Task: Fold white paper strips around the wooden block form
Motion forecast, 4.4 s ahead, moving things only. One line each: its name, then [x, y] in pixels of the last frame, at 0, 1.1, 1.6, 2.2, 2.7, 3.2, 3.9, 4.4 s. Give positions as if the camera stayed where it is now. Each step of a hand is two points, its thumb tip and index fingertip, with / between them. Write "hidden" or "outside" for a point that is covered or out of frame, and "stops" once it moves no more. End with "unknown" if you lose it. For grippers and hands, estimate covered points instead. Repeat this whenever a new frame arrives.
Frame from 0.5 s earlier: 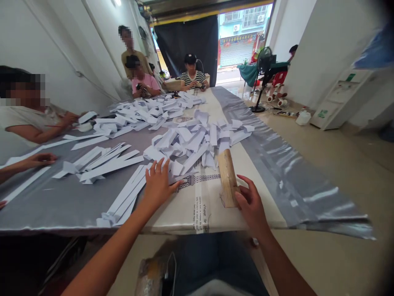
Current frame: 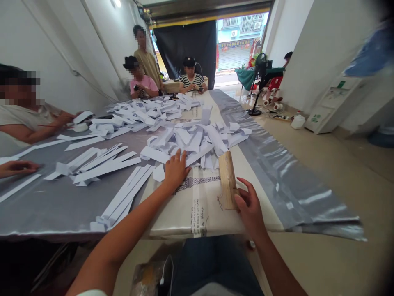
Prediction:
wooden block: [228, 180] [222, 182] [221, 184] [213, 186] [215, 199] [215, 199] [215, 199] [228, 206]
white paper strip: hidden [123, 190] [135, 167] [188, 150] [214, 159] [202, 152] [190, 141] [184, 147]
left hand: [190, 166]/[185, 151] [122, 189]/[118, 193] [135, 166]/[140, 176] [192, 159]/[199, 157] [215, 180]/[219, 180] [206, 166]/[208, 167] [201, 163]/[206, 155] [199, 171]/[198, 154]
right hand: [235, 194]/[237, 180] [229, 196]/[232, 181] [228, 197]/[229, 183] [207, 197]/[213, 181] [224, 160]/[222, 162] [215, 179]/[216, 162] [216, 179]/[225, 162] [239, 213]/[233, 195]

